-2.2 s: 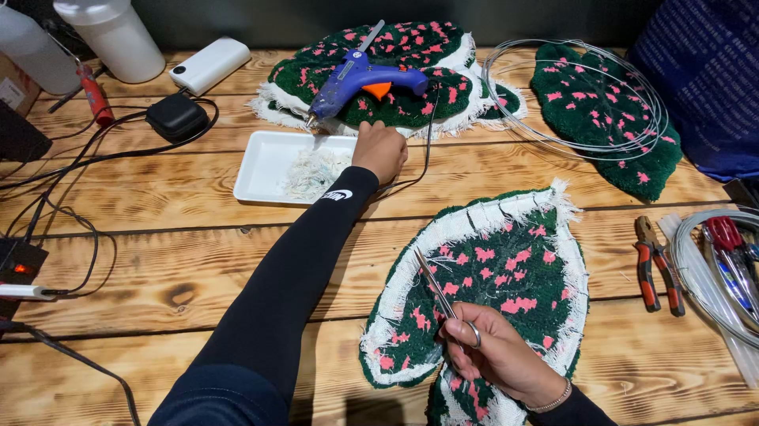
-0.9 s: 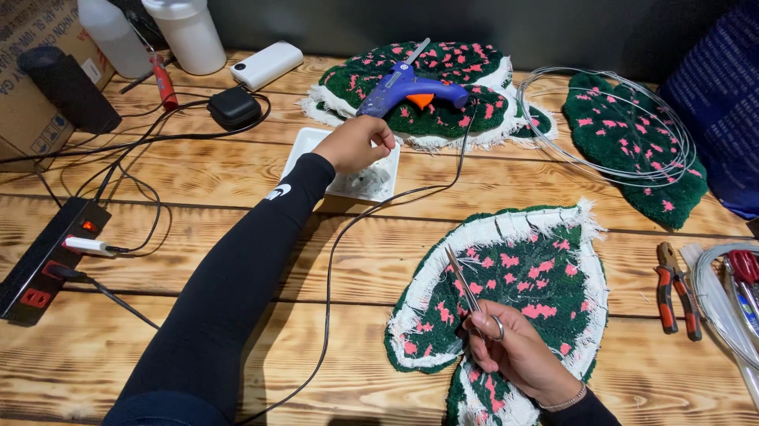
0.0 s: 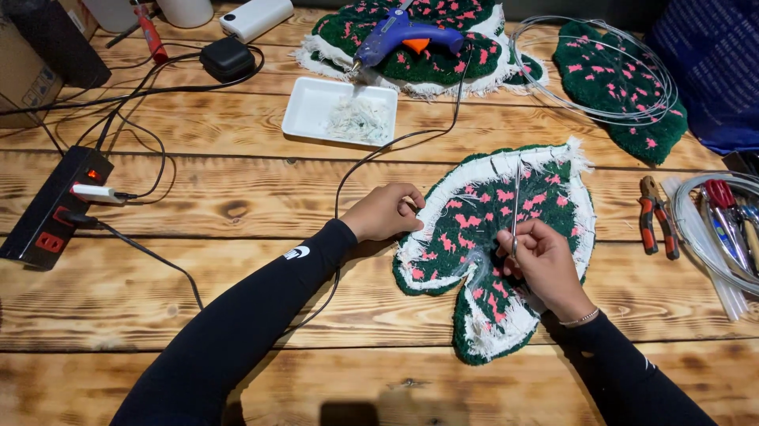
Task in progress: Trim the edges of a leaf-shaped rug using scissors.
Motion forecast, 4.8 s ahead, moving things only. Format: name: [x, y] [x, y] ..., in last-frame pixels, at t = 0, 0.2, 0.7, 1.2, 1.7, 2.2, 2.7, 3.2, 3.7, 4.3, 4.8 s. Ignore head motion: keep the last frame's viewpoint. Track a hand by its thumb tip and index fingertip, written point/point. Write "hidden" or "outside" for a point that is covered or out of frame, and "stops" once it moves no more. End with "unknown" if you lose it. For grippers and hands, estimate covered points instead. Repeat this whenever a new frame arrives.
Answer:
metal scissors: [515, 221] [518, 212] [510, 167] [570, 251] [587, 331] [578, 346] [580, 354] [581, 354] [605, 358] [633, 326] [628, 290]
green and pink leaf-shaped rug with white fringe: [496, 237] [496, 236] [501, 221] [501, 207] [505, 207] [509, 206] [510, 206] [512, 207] [519, 205] stops
left hand: [420, 227]/[418, 210] [420, 238]/[418, 220] [449, 279]/[446, 260] [523, 337]/[530, 306] [508, 305]/[502, 299] [519, 302]/[518, 299] [519, 312]/[520, 303] [525, 310]/[519, 300] [541, 308]/[544, 302] stops
right hand: [505, 236]/[506, 241] [507, 230]/[512, 235] [505, 185]/[509, 187] [579, 285]/[596, 272] [623, 364]/[616, 351] [602, 385]/[613, 370] [590, 397]/[623, 380] [584, 402]/[610, 385] [621, 410]/[630, 392] [657, 355]/[649, 371] [637, 290]/[617, 313]

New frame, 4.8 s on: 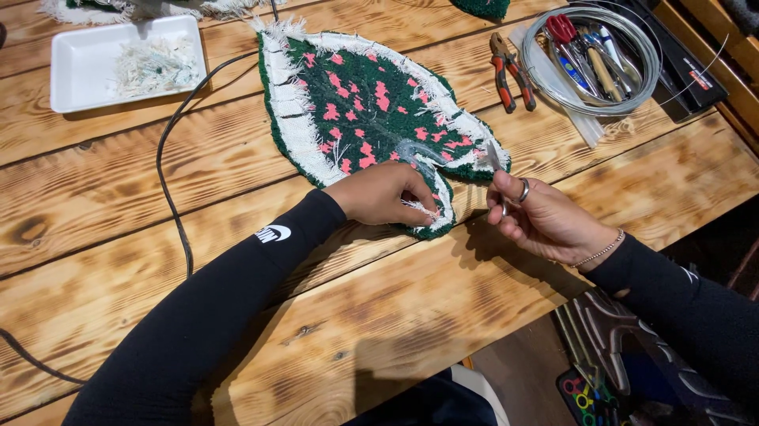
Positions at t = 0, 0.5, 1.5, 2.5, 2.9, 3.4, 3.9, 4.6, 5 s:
metal scissors: [500, 175] [492, 225] [481, 141] [484, 135] [485, 135] [485, 133] [484, 134] [491, 144] [499, 170]
left hand: [430, 224]/[430, 214] [429, 221]/[428, 211] [472, 192]/[473, 156] [515, 221]/[505, 179] [515, 225]/[503, 175] [514, 227]/[500, 172] [482, 207]/[457, 180] [402, 156]/[414, 161] [404, 159]/[415, 161]
right hand: [507, 173]/[497, 201] [501, 270]/[550, 243] [502, 132]/[470, 143] [504, 132]/[467, 140] [506, 135]/[469, 141] [507, 137]/[469, 140] [505, 136]/[469, 138] [432, 173]/[432, 165] [421, 167]/[420, 161]

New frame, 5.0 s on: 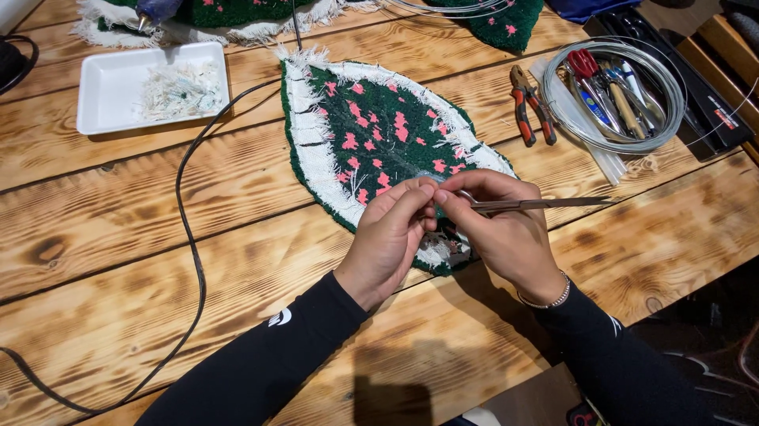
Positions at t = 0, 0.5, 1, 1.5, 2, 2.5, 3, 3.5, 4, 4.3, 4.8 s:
metal scissors: [522, 205] [524, 190] [488, 161] [508, 188] [436, 189] [466, 212] [512, 278] [506, 286] stops
left hand: [424, 189]/[436, 191] [419, 187]/[431, 190] [391, 167]/[385, 163] [433, 202]/[438, 197] [448, 189]/[442, 212] [464, 210]/[462, 216] [444, 256]/[445, 243] stops
right hand: [442, 198]/[440, 192] [449, 195]/[440, 196] [434, 180]/[430, 173] [494, 208]/[468, 194] [497, 207]/[490, 194] [491, 237]/[458, 245] [544, 327]/[573, 310] [535, 328]/[520, 318] [530, 332]/[514, 320] [532, 333]/[518, 319] [531, 329]/[522, 313]

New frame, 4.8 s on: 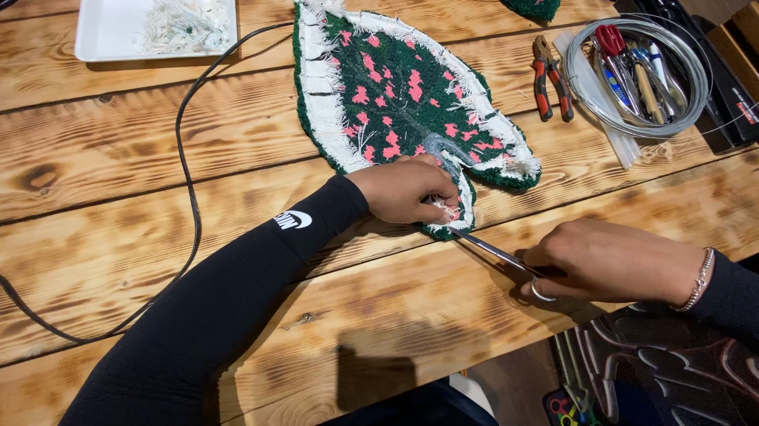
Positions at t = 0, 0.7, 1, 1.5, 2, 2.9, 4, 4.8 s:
right hand: [530, 295]/[522, 282] [529, 301]/[530, 282] [535, 294]/[524, 277] [531, 299]/[533, 274] [533, 288]/[516, 269] [535, 291]/[519, 267] [535, 286]/[525, 277] [532, 286]/[550, 277]

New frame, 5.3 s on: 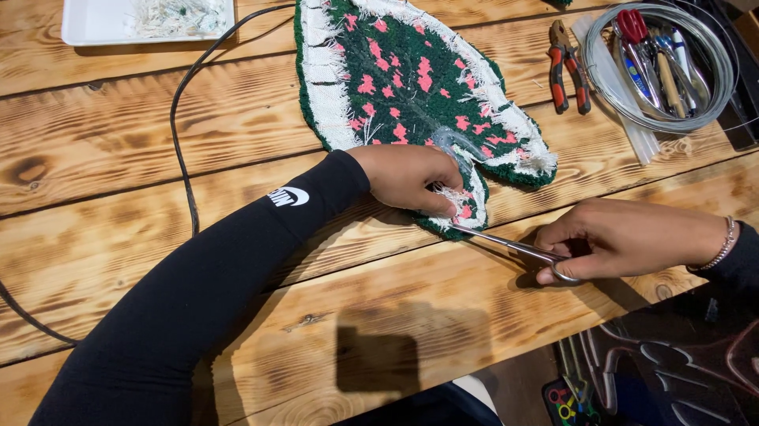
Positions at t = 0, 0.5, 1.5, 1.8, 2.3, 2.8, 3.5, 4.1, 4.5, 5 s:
metal scissors: [516, 246] [514, 244] [517, 244] [520, 245] [517, 244] [515, 243] [515, 241] [516, 239] [509, 234] [507, 232]
left hand: [455, 216]/[452, 199] [456, 215]/[455, 197] [455, 217]/[448, 199] [454, 213]/[435, 199] [444, 223]/[437, 209] [447, 218]/[440, 207] [450, 219]/[446, 209] [449, 219]/[442, 210] [440, 223]/[440, 212] [439, 224]/[436, 214]
right hand: [539, 287]/[568, 268] [538, 281]/[568, 271] [540, 282]/[576, 266] [542, 283]/[583, 261] [546, 283]/[583, 267] [541, 283]/[561, 268] [548, 274]/[540, 266] [547, 276]/[534, 250] [582, 255]/[551, 226] [593, 261]/[561, 223]

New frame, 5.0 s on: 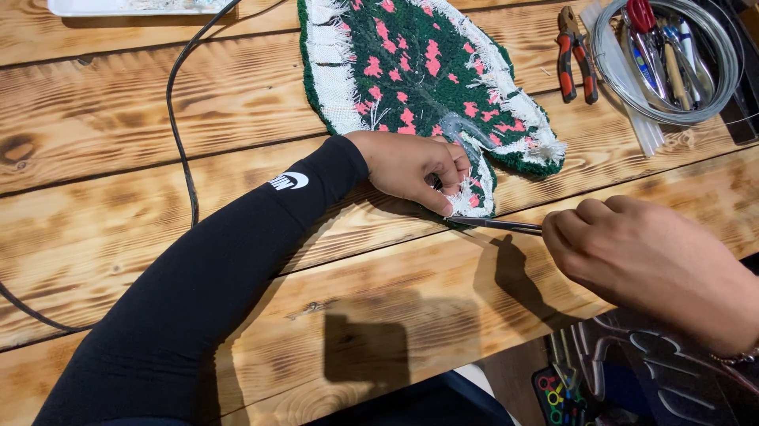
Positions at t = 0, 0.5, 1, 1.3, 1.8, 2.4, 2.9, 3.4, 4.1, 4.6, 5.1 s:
metal scissors: [514, 227] [514, 235] [545, 218] [513, 134] [392, 56] [408, 27] [457, 43] [452, 53] [455, 56] [430, 51] [329, 35]
green and pink leaf-shaped rug with white fringe: [422, 86] [425, 85] [436, 94] [436, 94] [436, 113] [438, 108] [426, 101] [423, 106] [421, 131] [394, 142] [311, 139]
tuft of white fringe trimmings: hidden [460, 199] [430, 122] [333, 36] hidden hidden hidden hidden hidden hidden hidden
left hand: [445, 217]/[442, 208] [448, 219]/[442, 207] [425, 142]/[416, 145] [337, 45]/[326, 48] outside [329, 12]/[299, 38] [331, 62]/[317, 46] [332, 83]/[325, 59] [317, 95]/[283, 74] [277, 122]/[222, 89] [161, 133]/[103, 117]
right hand: [601, 259]/[569, 220] [584, 276]/[574, 246] [582, 263]/[610, 242] [534, 177]/[532, 170] [404, 84]/[418, 103] [408, 73]/[414, 82] [447, 98]/[449, 98] [451, 104]/[445, 94] [453, 100]/[444, 99] [437, 89]/[426, 89] [341, 77]/[335, 77]

